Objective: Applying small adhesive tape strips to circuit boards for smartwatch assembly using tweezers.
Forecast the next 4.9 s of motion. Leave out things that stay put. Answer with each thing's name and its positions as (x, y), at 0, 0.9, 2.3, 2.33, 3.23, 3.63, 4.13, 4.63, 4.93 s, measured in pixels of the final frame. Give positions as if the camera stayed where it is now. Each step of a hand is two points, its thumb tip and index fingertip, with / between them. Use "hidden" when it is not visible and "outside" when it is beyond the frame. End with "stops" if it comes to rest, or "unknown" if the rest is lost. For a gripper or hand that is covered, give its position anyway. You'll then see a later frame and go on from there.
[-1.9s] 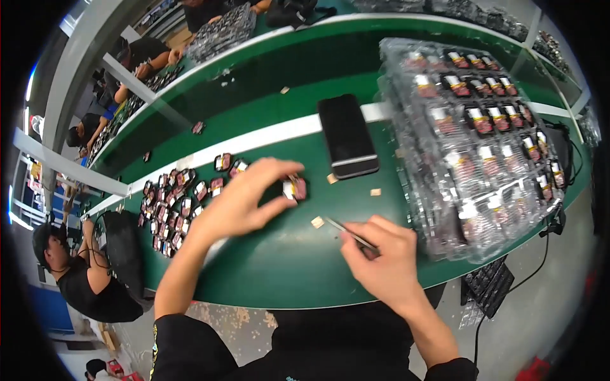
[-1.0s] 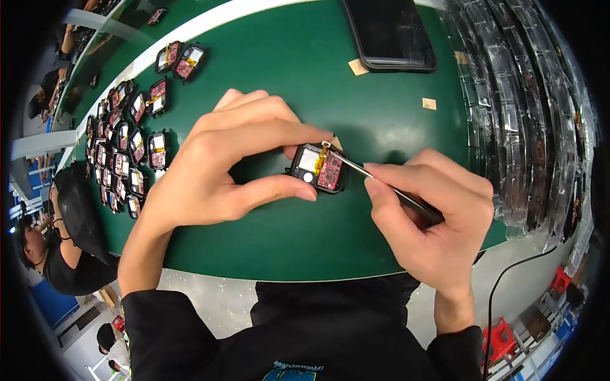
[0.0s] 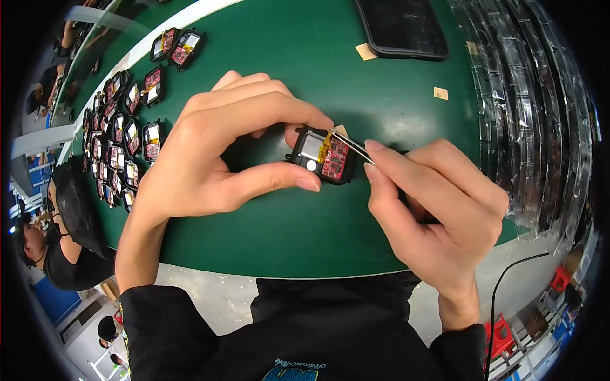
metal tweezers: (370, 158) (386, 183) (385, 185) (385, 185) (384, 182) (385, 184) (380, 185) (363, 175) (376, 184)
black smartwatch case with red circuit board: (322, 155) (316, 168) (311, 169) stops
left hand: (307, 204)/(315, 126) (298, 208)/(309, 141) (287, 206)/(303, 141) (287, 206)/(304, 140) (288, 206)/(308, 143) (289, 206)/(308, 143) (287, 206)/(306, 142) stops
right hand: (382, 169)/(374, 147) (383, 183)/(372, 163) (382, 186)/(370, 167) (381, 186)/(370, 167) (385, 188)/(373, 167) (385, 188)/(372, 169) (384, 187)/(373, 168) (379, 185)/(366, 165) (382, 187)/(370, 168)

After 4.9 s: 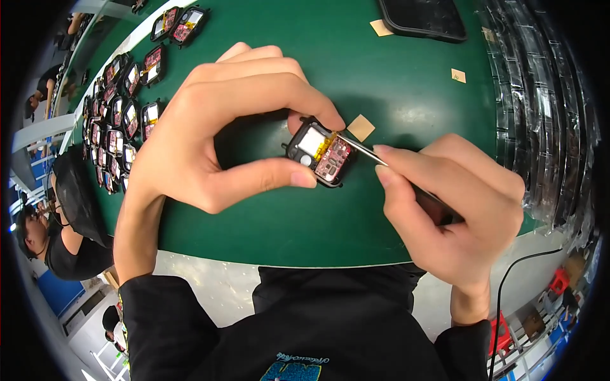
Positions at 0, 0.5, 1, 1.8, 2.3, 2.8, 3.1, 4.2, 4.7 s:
metal tweezers: (391, 168) (384, 159) (420, 160) (404, 147) (403, 127) (400, 131) (407, 135) (415, 133) (424, 133)
black smartwatch case with red circuit board: hidden hidden hidden hidden hidden hidden outside (141, 25) (114, 71)
black smartwatch case with red circuit board: (138, 5) (138, 5) (138, 5) (138, 5) (138, 5) (138, 5) (138, 5) (138, 5) (111, 35)
left hand: (296, 191)/(313, 121) (301, 187)/(325, 117) (307, 179)/(325, 116) unknown
right hand: (397, 171)/(386, 151) (396, 169)/(386, 149) (410, 155)/(412, 131) (393, 146)/(393, 120) (389, 130)/(393, 107) (389, 131)/(391, 106) (394, 137)/(397, 114) (402, 135)/(407, 117) (410, 129)/(413, 115)

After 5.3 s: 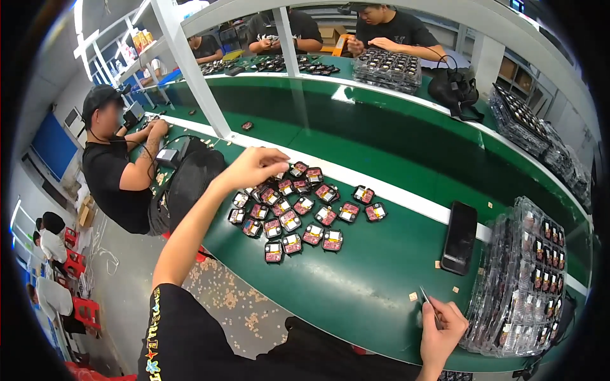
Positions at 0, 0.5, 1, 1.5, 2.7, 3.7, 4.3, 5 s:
metal tweezers: (431, 308) (433, 305) (429, 307) (434, 309) (411, 310) (404, 303) (402, 306) (399, 308)
black smartwatch case with red circuit board: (247, 126) (252, 123) (264, 122) (395, 284) (396, 288) (393, 291) (388, 295) (383, 297)
left hand: (285, 166)/(285, 160) (255, 126)/(250, 117) (269, 128)/(266, 113) (375, 297)/(406, 275) (371, 310)/(390, 281) (367, 309)/(385, 279) (365, 315)/(383, 283) (364, 311)/(384, 286)
right hand: (427, 305)/(430, 300) (429, 304)/(432, 298) (424, 306)/(429, 299) (430, 306)/(435, 299) (409, 310)/(409, 303) (406, 310)/(408, 296) unknown

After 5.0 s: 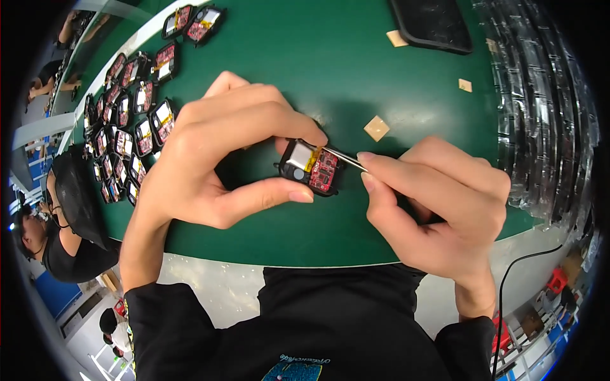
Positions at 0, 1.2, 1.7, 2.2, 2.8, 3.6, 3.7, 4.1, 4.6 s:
metal tweezers: (367, 170) (380, 143) (395, 158) (417, 153) (427, 161) (411, 163) (411, 163) (393, 153) (405, 170)
black smartwatch case with red circuit board: (204, 25) (204, 25) (204, 25) (289, 70) (322, 126) (341, 145) (341, 145) (343, 144) (333, 154)
right hand: (382, 176)/(371, 154) (375, 146)/(372, 123) (390, 158)/(389, 133) (399, 152)/(408, 127) (412, 153)/(418, 130) (406, 166)/(401, 142) (407, 166)/(402, 141) (400, 163)/(393, 134) (402, 177)/(395, 151)

